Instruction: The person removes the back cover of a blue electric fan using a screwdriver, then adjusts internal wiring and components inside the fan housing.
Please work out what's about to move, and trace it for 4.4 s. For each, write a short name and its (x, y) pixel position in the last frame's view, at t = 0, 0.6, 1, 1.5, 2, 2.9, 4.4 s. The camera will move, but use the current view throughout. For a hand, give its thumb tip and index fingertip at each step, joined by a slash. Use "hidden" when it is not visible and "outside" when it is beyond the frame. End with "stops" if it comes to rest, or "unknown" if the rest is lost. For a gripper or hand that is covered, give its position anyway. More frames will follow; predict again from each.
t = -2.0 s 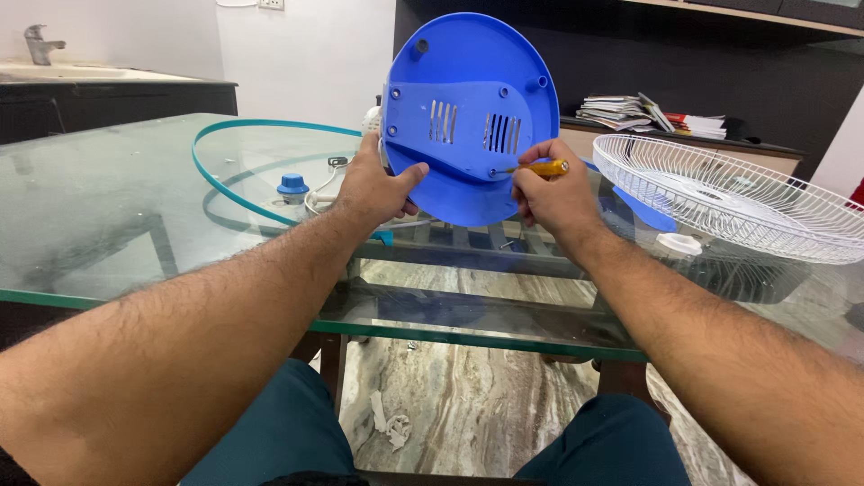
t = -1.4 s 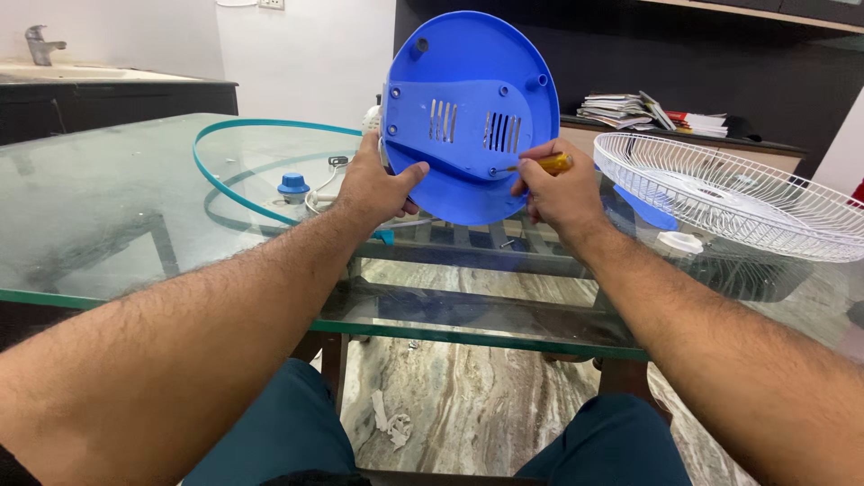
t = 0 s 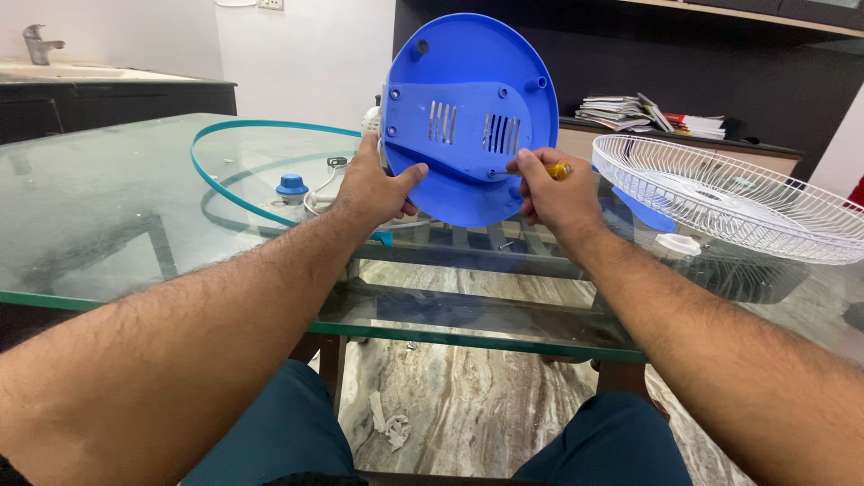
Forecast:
yellow screwdriver: (548, 170) (542, 171) (544, 173) (545, 171) (547, 169) (545, 171) (530, 164)
right hand: (520, 155)/(508, 170) (514, 178)/(507, 173) (511, 166)/(524, 168) (516, 164)/(523, 168) (521, 161)/(522, 164) (517, 163)/(526, 172) (509, 169)/(503, 161)

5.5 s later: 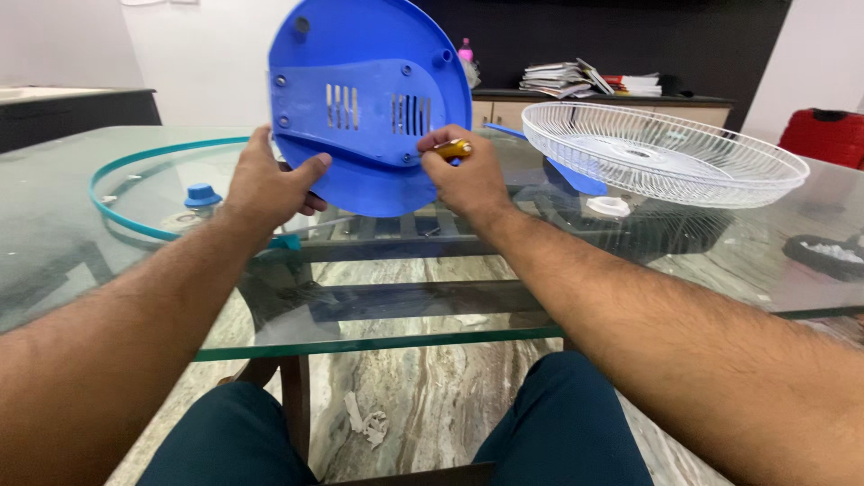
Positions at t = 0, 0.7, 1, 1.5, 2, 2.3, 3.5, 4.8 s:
blue fan base cover: (370, 105) (431, 117) stops
yellow screwdriver: (450, 150) (541, 156) (525, 163) (517, 162) (530, 158) (531, 154) (518, 161) (512, 168)
left hand: (323, 158)/(284, 135) (379, 166)/(345, 136) (379, 167)/(346, 138) (384, 169)/(326, 112) (381, 171)/(329, 118) (383, 169)/(340, 119) stops
right hand: (425, 158)/(419, 150) (516, 136)/(508, 148) (495, 157)/(498, 154) (493, 161)/(495, 161) (505, 154)/(505, 152) (512, 137)/(495, 157) (494, 158)/(481, 160) (500, 161)/(488, 167)

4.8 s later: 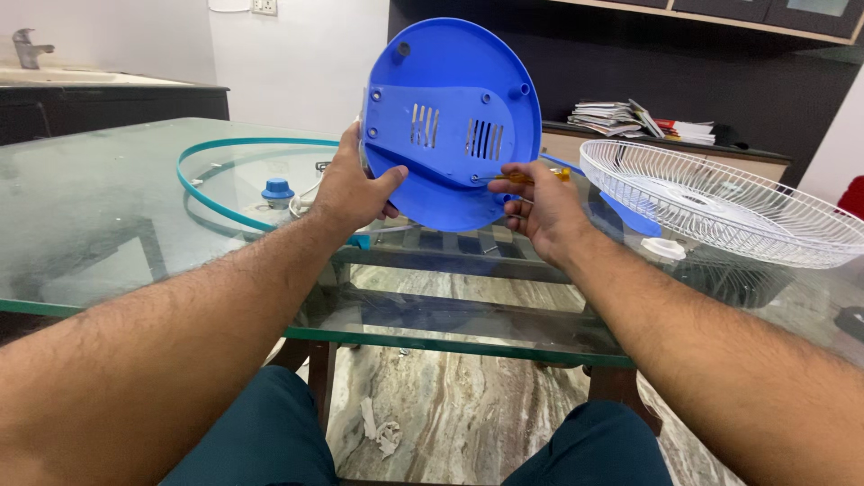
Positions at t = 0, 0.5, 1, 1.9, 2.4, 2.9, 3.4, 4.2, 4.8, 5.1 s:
blue fan base cover: (452, 124) (452, 125) (452, 126) (447, 123) (445, 123) (448, 124) (456, 122) (538, 85) (594, 94) (670, 155)
yellow screwdriver: (529, 175) (531, 174) (505, 191) (555, 173) hidden hidden hidden (600, 191) (635, 186) (638, 175)
white fan body: hidden hidden hidden (361, 123) (359, 124) (361, 123) (359, 122) (436, 169) stops
left hand: (400, 171)/(359, 122) (400, 172)/(359, 123) (400, 173)/(360, 124) (399, 172)/(360, 123) (400, 171)/(357, 121) (400, 171)/(357, 122) (401, 172)/(355, 124) (395, 128)/(377, 128) (404, 151)/(386, 140) (404, 152)/(384, 141)
right hand: (518, 168)/(505, 174) (529, 163)/(514, 170) (477, 185)/(492, 189) (529, 164)/(537, 165) (590, 181)/(594, 187) (538, 179)/(533, 176) (539, 172)/(524, 180) (573, 171)/(558, 180) (626, 161)/(610, 167) (634, 149)/(610, 150)

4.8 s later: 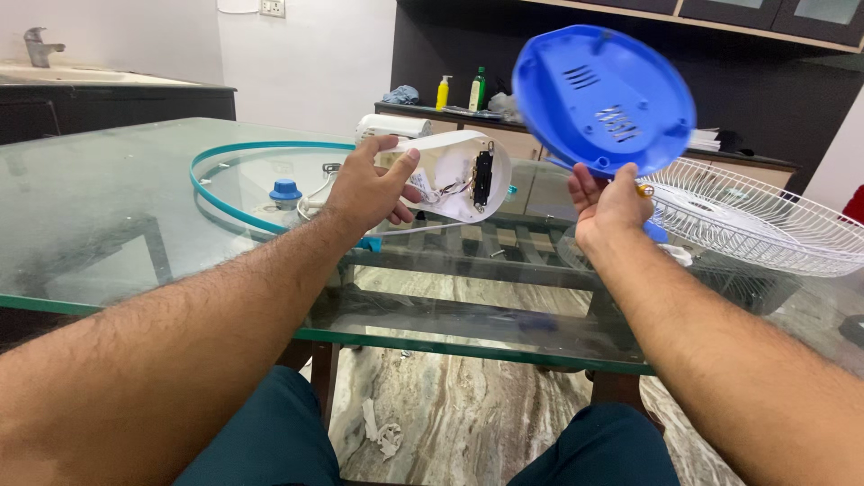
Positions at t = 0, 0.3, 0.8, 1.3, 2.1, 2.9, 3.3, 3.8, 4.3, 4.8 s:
blue fan base cover: (603, 100) (679, 161) (771, 214) stops
yellow screwdriver: (643, 192) (646, 180) (594, 175) (545, 178) (531, 177) (511, 186) (507, 190) (483, 188) (468, 199) (467, 202)
left hand: (413, 153)/(395, 143) (413, 154)/(393, 144) (398, 144)/(397, 144) (417, 164)/(402, 144) (393, 178)/(380, 143) (393, 180)/(385, 146) (444, 201)/(448, 195) (444, 199)/(417, 169) (432, 190)/(427, 175) (429, 208)/(430, 184)
right hand: (634, 166)/(617, 172) (642, 154)/(618, 155) (586, 156)/(558, 168) (525, 163)/(512, 171) (516, 153)/(485, 191) (490, 177)/(486, 182) (499, 175)/(488, 192) (493, 181)/(486, 180) (481, 202)/(472, 193) (478, 207)/(473, 215)

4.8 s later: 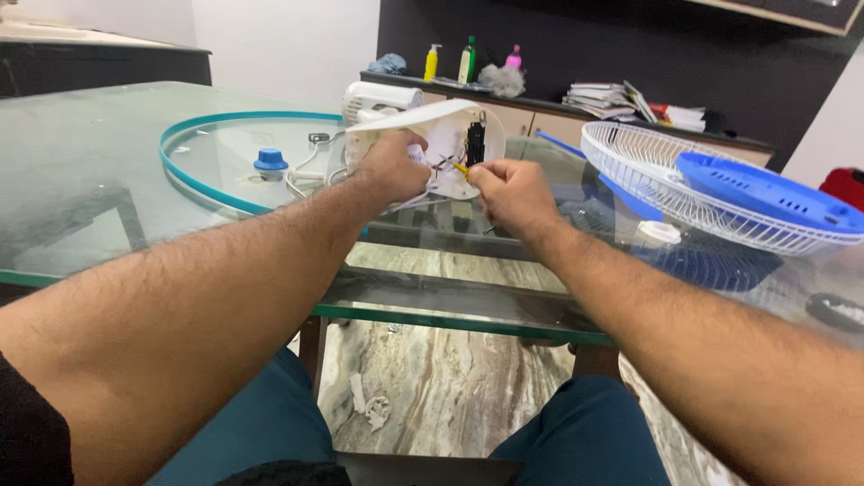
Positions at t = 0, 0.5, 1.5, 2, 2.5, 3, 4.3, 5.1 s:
yellow screwdriver: (463, 169) (449, 171) (446, 178) stops
right hand: (475, 174)/(469, 183) (460, 177)/(464, 184) (454, 184)/(458, 191) (447, 187)/(459, 200) (442, 191)/(457, 204) (444, 194)/(464, 198) (446, 185)/(461, 196) (449, 187)/(456, 198)

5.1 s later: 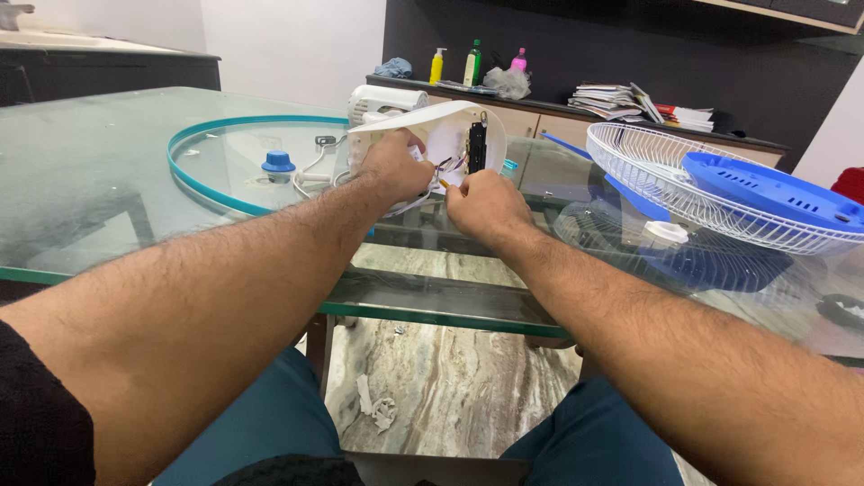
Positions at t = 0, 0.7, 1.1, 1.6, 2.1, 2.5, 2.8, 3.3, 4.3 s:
yellow screwdriver: (444, 184) (443, 183) (446, 184) (458, 183) (458, 184) (458, 185) (457, 184) (457, 184) (464, 186)
left hand: (425, 170)/(419, 152) (421, 175)/(412, 167) (405, 120)/(378, 122) (413, 115)/(407, 94) (456, 192)/(420, 145) (440, 172)/(431, 162) (437, 170)/(435, 166) stops
right hand: (453, 192)/(460, 203) (452, 192)/(459, 203) (456, 193)/(461, 201) (468, 192)/(475, 208) (465, 192)/(472, 205) (466, 192)/(471, 204) (466, 189)/(472, 198) (463, 194)/(474, 206) (469, 183)/(461, 202)

